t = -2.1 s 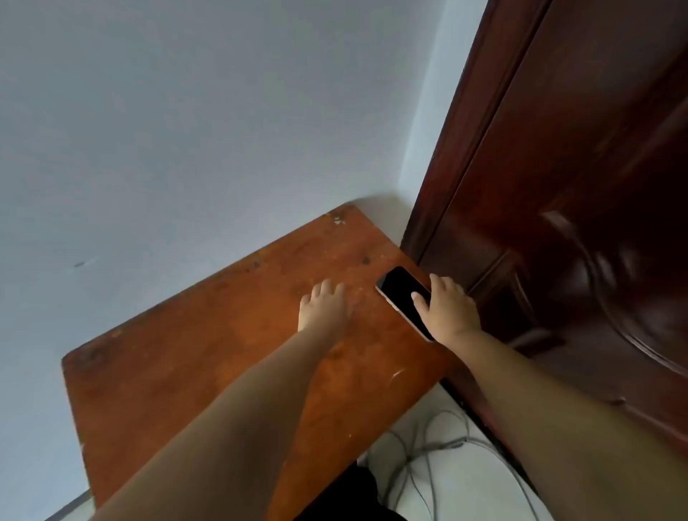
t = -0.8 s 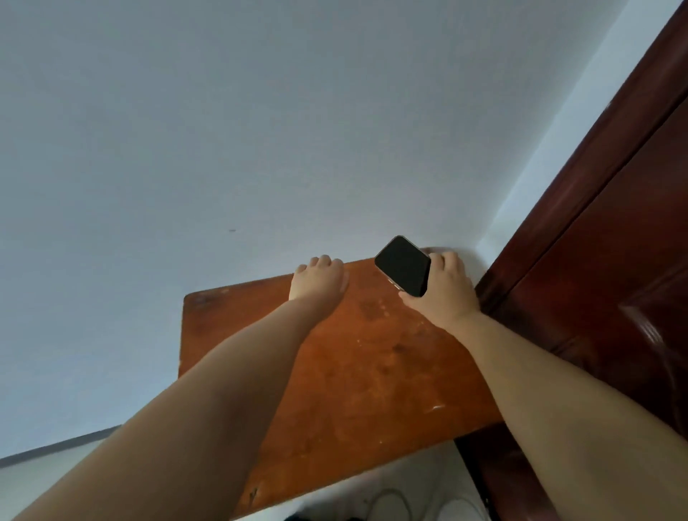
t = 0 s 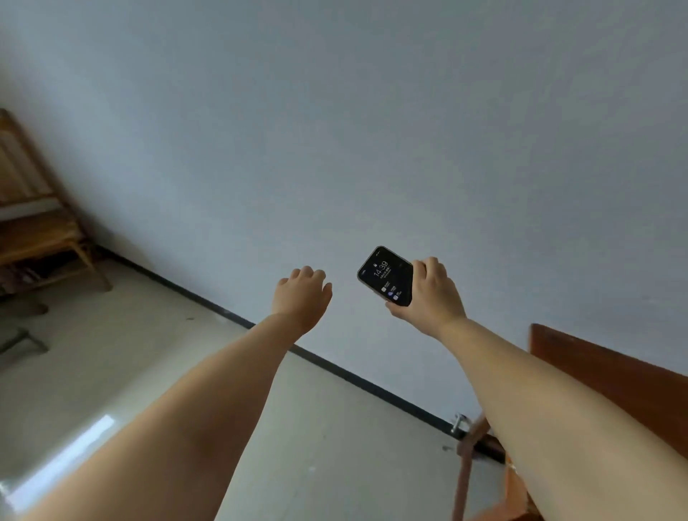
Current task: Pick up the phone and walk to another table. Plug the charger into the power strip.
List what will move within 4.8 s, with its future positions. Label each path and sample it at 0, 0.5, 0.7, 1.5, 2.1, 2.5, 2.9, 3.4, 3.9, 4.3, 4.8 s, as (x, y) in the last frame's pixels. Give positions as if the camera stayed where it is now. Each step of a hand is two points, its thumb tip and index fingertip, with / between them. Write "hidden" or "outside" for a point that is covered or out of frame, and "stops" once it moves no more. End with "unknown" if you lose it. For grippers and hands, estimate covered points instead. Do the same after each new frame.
black-screened smartphone: (391, 278) (177, 243) (108, 217) outside outside outside outside outside stops
left hand: (326, 282)/(321, 276) (111, 270)/(108, 276) (31, 249)/(28, 258) outside outside outside outside outside outside outside outside
right hand: (387, 304)/(416, 273) (187, 267)/(204, 235) (119, 240)/(134, 211) outside outside outside outside outside outside outside outside

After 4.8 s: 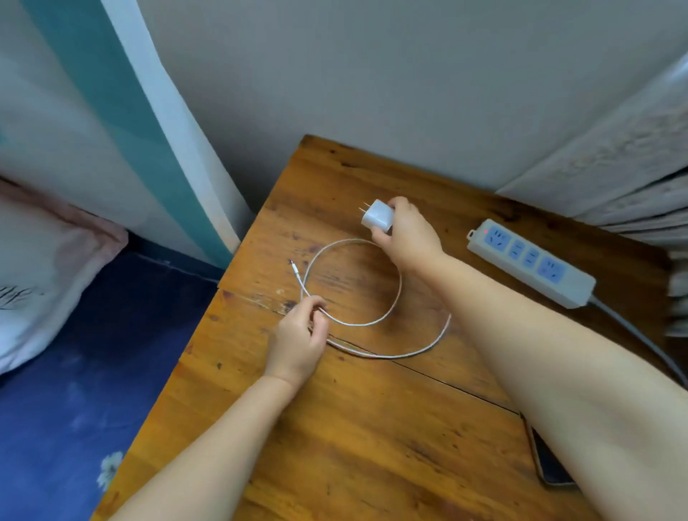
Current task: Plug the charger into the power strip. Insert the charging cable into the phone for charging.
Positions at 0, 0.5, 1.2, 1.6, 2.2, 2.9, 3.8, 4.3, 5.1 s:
black-screened smartphone: (549, 451) (549, 451) (549, 451) (549, 451) (549, 451) (528, 395) (418, 309) (414, 311) (408, 305)
white charger with cable: (378, 217) (567, 253) (540, 251) (544, 250) (567, 257) (546, 248) (575, 263) (576, 266) (567, 261)
left hand: (320, 311)/(326, 306) (422, 257)/(415, 226) (418, 278)/(434, 271) (446, 283)/(458, 279) (536, 361)/(556, 373) (489, 353)/(515, 370) (379, 266)/(439, 276) (370, 270)/(436, 283) (368, 262)/(440, 285)
right hand: (374, 229)/(388, 207) (554, 264)/(565, 245) (526, 257)/(546, 250) (536, 225)/(540, 211) (596, 377)/(574, 374) (575, 378)/(550, 384) (436, 393)/(405, 389) (430, 393)/(407, 402) (421, 378)/(394, 389)

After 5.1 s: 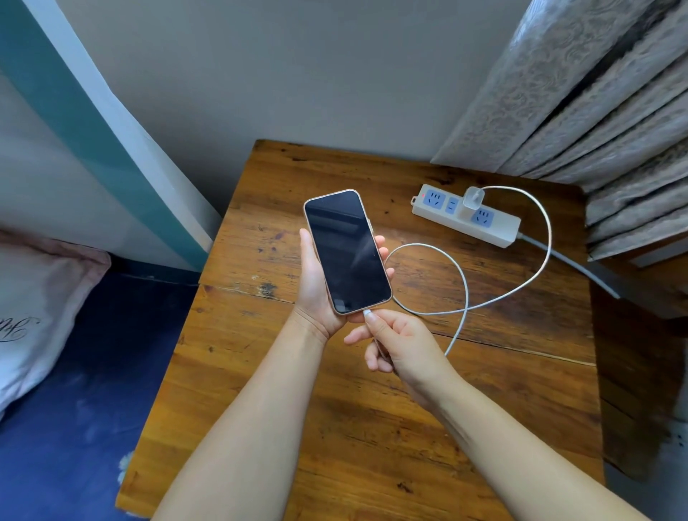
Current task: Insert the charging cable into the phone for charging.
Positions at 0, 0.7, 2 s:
black-screened smartphone: (347, 252) (353, 258) (306, 268)
left hand: (313, 227)/(377, 237) (314, 232)/(365, 232) (275, 235)/(285, 233)
right hand: (368, 309)/(349, 323) (388, 288)/(368, 279) (338, 290)/(325, 281)

